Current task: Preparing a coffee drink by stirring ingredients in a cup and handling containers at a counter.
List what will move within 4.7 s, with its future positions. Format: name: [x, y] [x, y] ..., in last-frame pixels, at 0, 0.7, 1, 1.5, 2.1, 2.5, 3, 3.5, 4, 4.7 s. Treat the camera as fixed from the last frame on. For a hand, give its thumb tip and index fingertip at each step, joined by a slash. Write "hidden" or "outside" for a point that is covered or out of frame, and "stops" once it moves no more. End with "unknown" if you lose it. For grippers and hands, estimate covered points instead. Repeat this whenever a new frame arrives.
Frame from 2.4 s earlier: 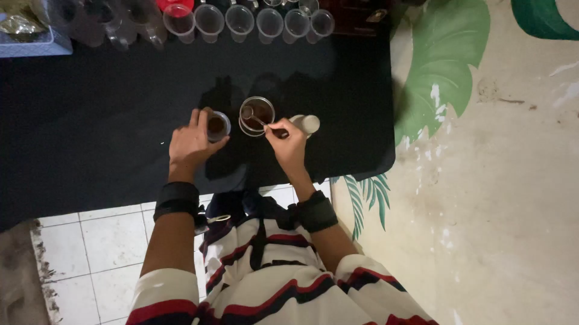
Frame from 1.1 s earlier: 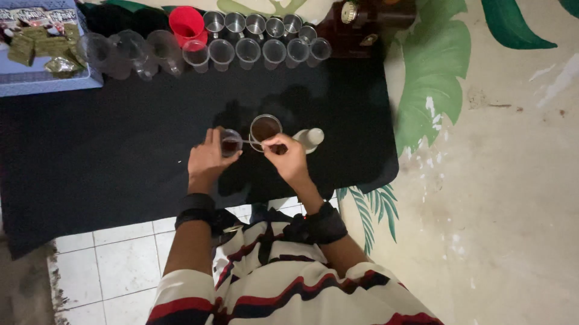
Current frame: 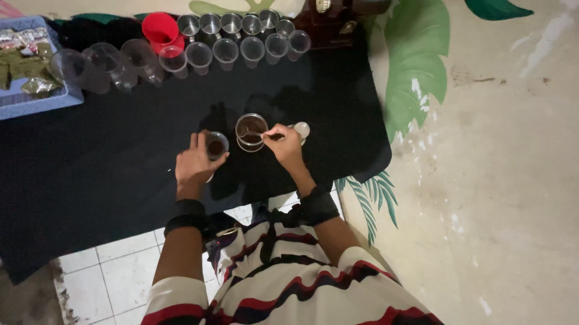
clear plastic spoon: [253, 134] [267, 131] [249, 138] [248, 139] [265, 130] [259, 131] [266, 131] [233, 142] [266, 129] [255, 137]
right hand: [261, 136]/[265, 136] [283, 136]/[285, 135] [269, 139]/[271, 138] [265, 141]/[267, 139] [272, 132]/[275, 132] [267, 134]/[269, 135] [279, 137]/[282, 135] [250, 147]/[251, 142] [278, 131]/[280, 130] [263, 141]/[266, 141]

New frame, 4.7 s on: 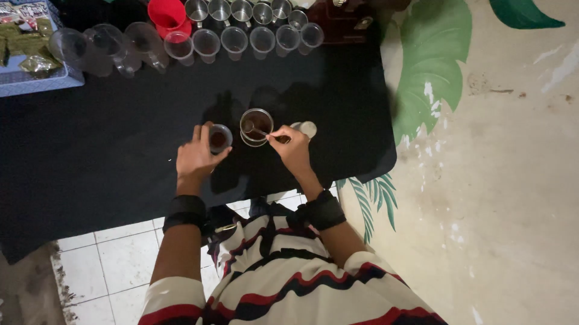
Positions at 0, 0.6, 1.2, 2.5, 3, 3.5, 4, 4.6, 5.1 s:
clear plastic spoon: [260, 132] [264, 133] [243, 135] [267, 130] [256, 131] [247, 136] [263, 129] [262, 131] [270, 128]
right hand: [268, 136]/[270, 137] [280, 141]/[282, 140] [259, 139]/[259, 136] [278, 134]/[281, 135] [274, 137]/[276, 135] [264, 141]/[265, 138] [268, 135]/[271, 135] [269, 136]/[273, 136] [285, 135]/[287, 135]

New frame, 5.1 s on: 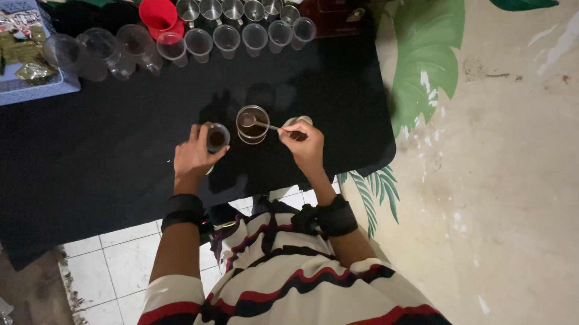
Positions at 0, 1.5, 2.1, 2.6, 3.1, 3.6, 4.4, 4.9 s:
clear plastic spoon: [264, 125] [258, 128] [252, 125] [247, 128] [261, 125] [258, 127] [242, 136] [268, 129]
right hand: [280, 132]/[282, 131] [267, 130]/[270, 130] [271, 130]/[272, 129] [264, 131]/[265, 129] [266, 130]/[270, 129] [268, 131]/[271, 131] [256, 140]/[258, 136] [275, 132]/[275, 124]

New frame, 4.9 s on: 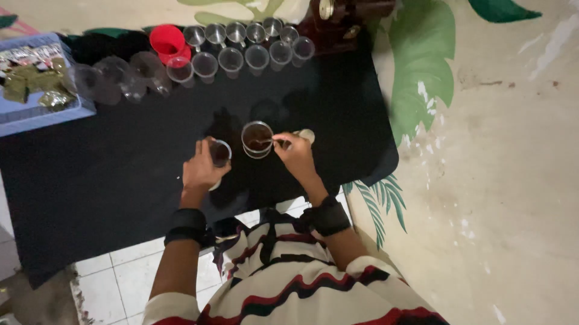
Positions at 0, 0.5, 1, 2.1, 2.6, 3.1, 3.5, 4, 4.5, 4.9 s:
clear plastic cup: [220, 153] [220, 151] [212, 122] [204, 90] [198, 88] [186, 93] stops
stack of plastic cups: [305, 137] [296, 138] [303, 141] [300, 134] [299, 135] [296, 140] [311, 145] [321, 168] [321, 161] [317, 161]
clear plastic cup: hidden hidden hidden hidden hidden hidden hidden hidden [338, 146] [382, 155]
left hand: [229, 164]/[211, 139] [232, 159]/[213, 140] [222, 134]/[205, 107] [208, 104]/[197, 73] [206, 106]/[190, 73] [197, 114]/[182, 87] [225, 140]/[219, 117] [315, 197]/[307, 154] [310, 186]/[301, 145] [308, 186]/[301, 144]
right hand: [273, 143]/[272, 136] [295, 145]/[307, 114] [309, 147]/[318, 120] [306, 140]/[316, 119] [304, 140]/[313, 122] [303, 140]/[311, 125] [331, 143]/[342, 136] [335, 150]/[338, 137] [339, 149]/[340, 126] [412, 137]/[399, 124]

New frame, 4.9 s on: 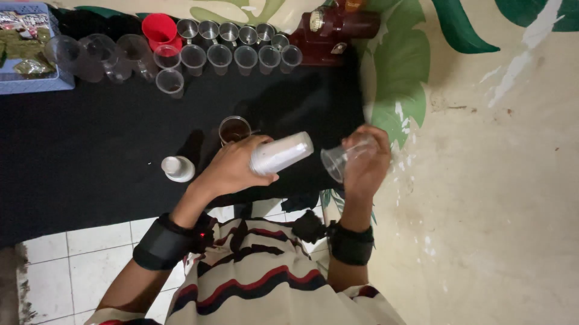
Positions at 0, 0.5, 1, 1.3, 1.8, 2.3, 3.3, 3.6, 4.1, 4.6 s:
clear plastic spoon: [247, 131] [247, 131] [247, 131] [247, 131] [247, 131] [247, 131] [237, 131] [240, 128] [214, 128] [234, 123]
stack of plastic cups: [281, 153] [291, 157] [275, 155] [275, 156] [240, 150] stops
clear plastic cup: [347, 158] [322, 178] [298, 161] [283, 151] [260, 135] [195, 122] [188, 139] stops
left hand: [273, 181]/[272, 140] [284, 183]/[282, 134] [242, 166]/[225, 120] [238, 167]/[224, 125] [254, 158]/[252, 127] [214, 137]/[186, 103] [200, 149]/[179, 126] [200, 150]/[180, 127] [206, 149]/[181, 128] [200, 149]/[179, 127]
right hand: [375, 142]/[365, 130] [311, 156]/[316, 138] [276, 154]/[282, 147] [285, 149]/[292, 136] [291, 109]/[273, 99] [247, 123]/[248, 115] [250, 128]/[250, 126] [259, 127]/[259, 125] [236, 127]/[234, 122] [259, 122]/[256, 117]

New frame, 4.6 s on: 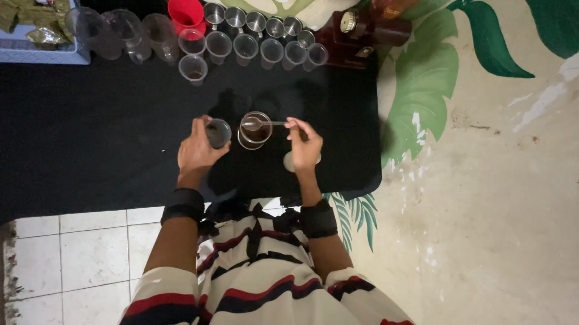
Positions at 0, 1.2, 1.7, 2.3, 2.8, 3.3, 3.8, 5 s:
clear plastic spoon: [270, 123] [275, 133] [253, 134] [280, 131] [272, 135] [284, 132] [269, 131] [287, 134]
clear plastic cup: [217, 133] [226, 137] [233, 138] stops
left hand: [228, 144]/[208, 119] [233, 150]/[221, 120] [242, 150]/[226, 122] [237, 150]/[226, 120] [240, 150]/[226, 120] stops
right hand: [293, 123]/[289, 117] [288, 134]/[287, 131] [271, 137]/[270, 130] [288, 132]/[287, 128] [280, 139]/[281, 134] [300, 139]/[299, 133] [289, 137]/[287, 131] [300, 136]/[302, 132]

